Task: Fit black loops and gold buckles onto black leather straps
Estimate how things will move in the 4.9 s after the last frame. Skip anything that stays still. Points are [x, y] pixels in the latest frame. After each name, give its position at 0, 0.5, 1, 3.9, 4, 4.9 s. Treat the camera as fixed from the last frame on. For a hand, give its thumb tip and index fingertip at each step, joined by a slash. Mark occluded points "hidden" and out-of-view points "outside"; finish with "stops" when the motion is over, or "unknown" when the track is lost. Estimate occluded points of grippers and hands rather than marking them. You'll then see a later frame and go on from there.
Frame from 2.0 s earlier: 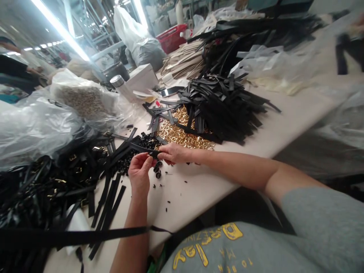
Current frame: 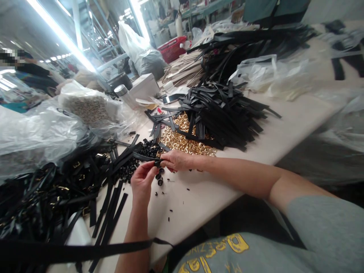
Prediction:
black leather strap with gold buckle: [148, 159] [148, 156] [148, 156] [151, 160] [154, 158] [141, 168]
right hand: [161, 163]/[166, 167] [162, 165]/[166, 168] [162, 164]/[166, 168] [169, 170]/[168, 172] [169, 169]/[166, 170] [160, 169]/[164, 174]

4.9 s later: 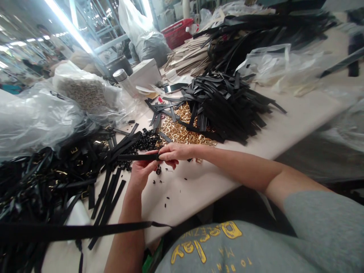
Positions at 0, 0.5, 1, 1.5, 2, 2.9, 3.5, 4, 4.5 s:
black leather strap with gold buckle: [139, 158] [138, 161] [139, 160] [141, 155] [139, 161] [143, 156] [140, 158] [107, 158] hidden
black leather strap: hidden hidden hidden hidden hidden hidden hidden [182, 152] [170, 140]
left hand: [159, 161]/[156, 152] [153, 159]/[156, 155] [156, 156]/[158, 150] [156, 158]/[155, 148] [158, 159]/[156, 153] [150, 153]/[158, 149] [156, 153]/[158, 150] [103, 157]/[99, 158] [90, 160]/[85, 156]
right hand: [159, 159]/[162, 165] [159, 159]/[162, 164] [160, 156]/[155, 159] [159, 155]/[162, 161] [159, 158]/[164, 163] [157, 155]/[160, 158] [159, 156]/[165, 161] [164, 138]/[163, 137] [168, 144]/[169, 137]

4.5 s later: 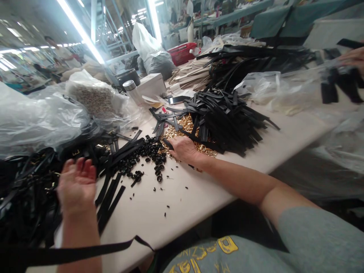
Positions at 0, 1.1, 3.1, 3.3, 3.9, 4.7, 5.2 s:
black leather strap: [172, 148] [163, 165] [156, 167] [156, 167] [141, 169] [131, 164] [138, 165]
left hand: [94, 163]/[90, 159] [143, 160]/[147, 168] unknown
right hand: [170, 152]/[171, 145] [161, 163]/[157, 163] [159, 168]/[158, 170] [159, 168]/[158, 171] [160, 149]/[158, 151] [163, 128]/[162, 125] [161, 131]/[162, 129]

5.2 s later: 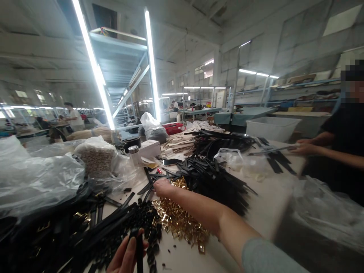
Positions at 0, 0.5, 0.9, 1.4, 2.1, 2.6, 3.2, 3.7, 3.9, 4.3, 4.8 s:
black leather strap: [137, 239] [143, 240] [144, 237] [150, 236] [155, 236] [153, 234] [157, 236] [158, 236] [157, 236] [152, 227] [160, 231]
small metal hand tool: hidden [164, 192] [166, 211] [160, 225] [162, 228] [162, 222] [163, 229] [163, 228] [163, 226] [163, 222] [167, 227]
right hand: [156, 194]/[157, 191] [168, 203]/[166, 202] [167, 224]/[166, 222] [163, 226]/[166, 232] [163, 229]/[165, 235] [165, 223]/[167, 230] [166, 230]/[166, 238] [165, 230]/[166, 235] [166, 227]/[168, 232] [160, 234]/[160, 223] [160, 236]/[164, 240]

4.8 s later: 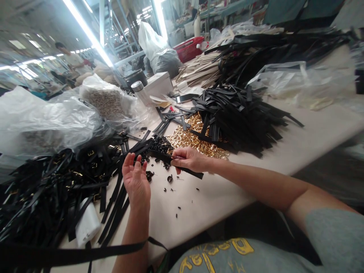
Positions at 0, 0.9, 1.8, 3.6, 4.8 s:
black leather strap: [171, 161] [171, 168] [171, 176] [182, 178] [184, 181]
small metal hand tool: [177, 158] hidden hidden hidden [166, 118]
left hand: [137, 162]/[130, 156] [147, 159]/[153, 162] [165, 165]/[167, 166] outside [183, 169]/[184, 174]
right hand: [170, 164]/[175, 166] [167, 171]/[173, 172] [172, 153]/[175, 160] [171, 160]/[171, 158] [167, 157]/[171, 155]

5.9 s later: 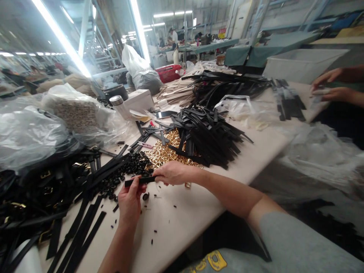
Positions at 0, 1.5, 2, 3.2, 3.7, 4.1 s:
left hand: [140, 178]/[138, 177] [143, 180]/[148, 183] stops
right hand: [156, 180]/[159, 184] [155, 173]/[162, 177] [156, 172]/[157, 175] [152, 167]/[155, 170] [153, 172]/[154, 172] [156, 176]/[156, 177]

